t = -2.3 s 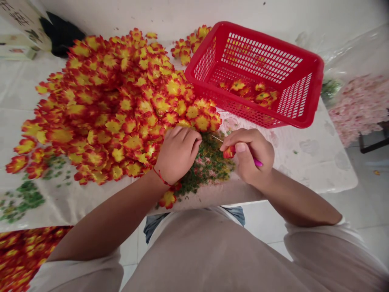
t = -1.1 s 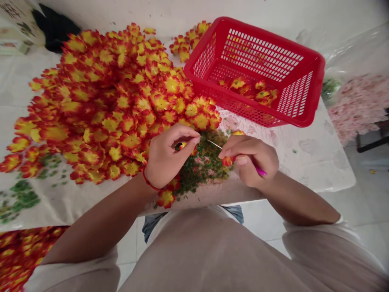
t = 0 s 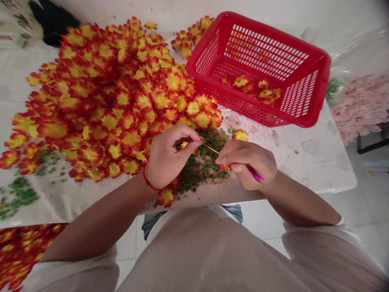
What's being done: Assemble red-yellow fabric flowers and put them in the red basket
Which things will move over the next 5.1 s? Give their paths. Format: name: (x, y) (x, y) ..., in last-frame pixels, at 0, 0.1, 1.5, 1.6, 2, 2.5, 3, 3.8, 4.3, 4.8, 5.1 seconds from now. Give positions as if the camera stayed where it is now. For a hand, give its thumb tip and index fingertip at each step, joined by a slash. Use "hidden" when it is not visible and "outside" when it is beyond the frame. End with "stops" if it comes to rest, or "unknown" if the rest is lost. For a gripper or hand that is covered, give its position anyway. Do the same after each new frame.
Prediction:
pink-handled needle tool: (253, 173) (257, 174) (251, 171) (251, 172) (248, 172) (237, 169) (232, 152) (227, 145) (219, 146) stops
red-yellow fabric flower: (225, 166) (226, 166) (224, 163) (224, 163) (222, 164) (217, 161) (215, 152) (210, 142) (211, 144) stops
left hand: (201, 141)/(198, 141) (201, 141)/(198, 141) (200, 141)/(198, 141) (200, 141)/(198, 141) (199, 143)/(200, 145) (207, 158)/(209, 162) (204, 154)/(204, 154) (198, 143)/(201, 145) (203, 143)/(198, 140) (202, 145)/(197, 146) (202, 147)/(200, 143)
right hand: (229, 172)/(220, 169) (233, 171)/(223, 168) (226, 168)/(218, 165) (226, 169)/(217, 165) (225, 170)/(215, 165) (213, 169)/(216, 155) (209, 157)/(226, 154) (216, 148)/(215, 146) (220, 147)/(214, 150) stops

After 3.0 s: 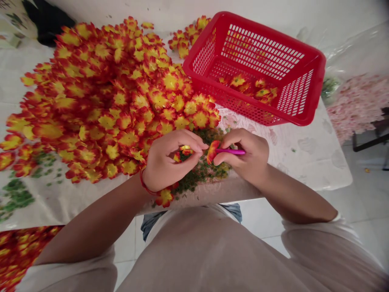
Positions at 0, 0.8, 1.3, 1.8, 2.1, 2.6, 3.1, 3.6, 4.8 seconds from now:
pink-handled needle tool: (230, 151) (224, 144) (217, 146) (216, 145) (215, 147) (221, 146) (309, 117) (327, 90) (240, 162)
red-yellow fabric flower: (213, 152) (207, 141) (208, 143) (209, 145) (208, 145) (210, 147) (288, 100) (249, 81) hidden
left hand: (202, 153)/(201, 154) (196, 143)/(199, 145) (200, 143)/(196, 139) (199, 145)/(195, 146) (200, 147)/(198, 143) (199, 149)/(202, 144) (192, 140)/(194, 125) (189, 133)/(193, 130) (194, 132)/(194, 129)
right hand: (207, 157)/(224, 153) (214, 147)/(213, 145) (217, 146)/(212, 150) (219, 146)/(213, 151) (217, 146)/(212, 152) (213, 148)/(214, 150) (286, 108)/(300, 104) (314, 83)/(295, 80) (218, 150)/(221, 153)

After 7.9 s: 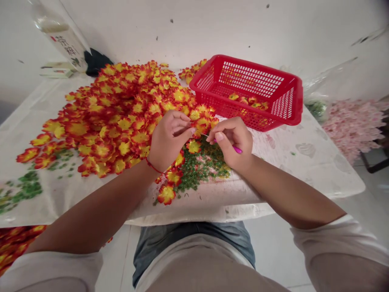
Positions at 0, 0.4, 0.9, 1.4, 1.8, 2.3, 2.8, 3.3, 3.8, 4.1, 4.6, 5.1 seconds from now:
pink-handled needle tool: (234, 148) (233, 145) (229, 139) (240, 138) (238, 144) (232, 144) (234, 142) (233, 141) (230, 141) (225, 143) (229, 140) (235, 138)
red-yellow fabric flower: hidden hidden (207, 138) (220, 135) (218, 140) (213, 143) (214, 140) (213, 139) (211, 140) (204, 134) (210, 136) (216, 132)
left hand: (195, 130)/(188, 123) (196, 131)/(190, 125) (199, 137)/(196, 130) (191, 141)/(196, 141) (192, 131)/(195, 128) (193, 129)/(193, 126) (192, 130)/(193, 124) (193, 132)/(194, 126) (194, 131)/(191, 128) (197, 133)/(194, 128) (204, 138)/(201, 134) (210, 163)/(212, 162)
right hand: (215, 135)/(213, 134) (216, 131)/(214, 131) (211, 125)/(207, 129) (227, 118)/(218, 128) (223, 127)/(215, 136) (212, 131)/(211, 140) (216, 129)/(215, 132) (215, 127)/(216, 132) (211, 129)/(214, 131) (204, 136)/(208, 131) (212, 130)/(209, 119) (222, 122)/(217, 120)

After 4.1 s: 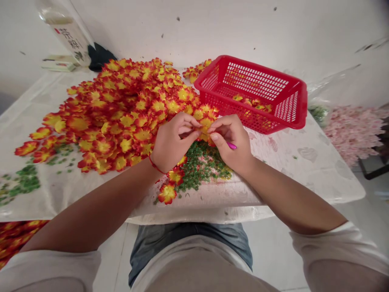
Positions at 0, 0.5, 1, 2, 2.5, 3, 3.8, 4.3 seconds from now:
pink-handled needle tool: (229, 144) (234, 141) (240, 139) (246, 148) (241, 148) (237, 144) (225, 130) (224, 130)
red-yellow fabric flower: (208, 134) (214, 136) (221, 132) (225, 140) (219, 143) (216, 143) (210, 131) (209, 132)
left hand: (201, 133)/(198, 127) (208, 138)/(205, 134) (212, 163)/(214, 163) (206, 138)/(203, 130) (207, 139)/(204, 129) (204, 139)/(207, 139) (199, 130)/(201, 133) (199, 132)/(201, 136)
right hand: (209, 136)/(212, 131) (217, 130)/(214, 119) (228, 122)/(222, 120) (232, 130)/(225, 132) (226, 134)/(218, 135) (220, 129)/(218, 131) (213, 123)/(220, 130) (209, 129)/(217, 133)

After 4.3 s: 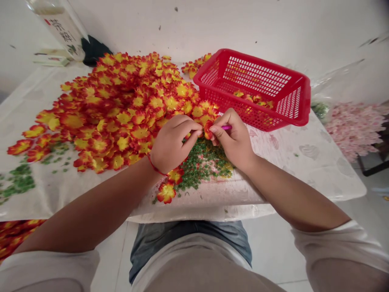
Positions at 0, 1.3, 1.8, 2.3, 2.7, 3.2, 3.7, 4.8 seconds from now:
pink-handled needle tool: (224, 127) (286, 94) (257, 123) (252, 122) (249, 124) (241, 125) (230, 128) (233, 132)
left hand: (199, 130)/(201, 134) (203, 141)/(203, 142) (204, 132)/(203, 133) (206, 129)/(192, 129) (207, 131)/(193, 131) (208, 131)/(196, 132) (208, 133)/(198, 131) (198, 128)/(198, 128)
right hand: (209, 126)/(217, 131) (279, 88)/(268, 89) (240, 112)/(238, 115) (236, 114)/(235, 115) (232, 116)/(235, 117) (220, 121)/(230, 116) (210, 127)/(216, 126) (229, 117)/(219, 122)

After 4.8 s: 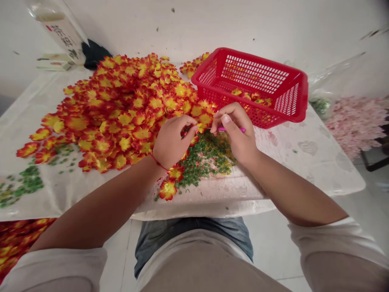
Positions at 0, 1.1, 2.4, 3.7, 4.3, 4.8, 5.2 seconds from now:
pink-handled needle tool: (230, 130) (230, 128) (236, 135) (244, 127) (248, 128) (245, 128) (244, 129)
red-yellow fabric flower: hidden (215, 127) (215, 132) (221, 122) (224, 122) (222, 124) (221, 124)
left hand: (197, 127)/(197, 127) (191, 136)/(197, 130) (197, 125)/(198, 122) (204, 141)/(209, 130) (192, 128)/(197, 124) (199, 138)/(199, 143) (200, 139)/(200, 143)
right hand: (225, 116)/(217, 121) (223, 116)/(214, 116) (218, 127)/(212, 125) (233, 111)/(222, 113) (235, 110)/(226, 113) (231, 112)/(224, 114) (230, 112)/(223, 115)

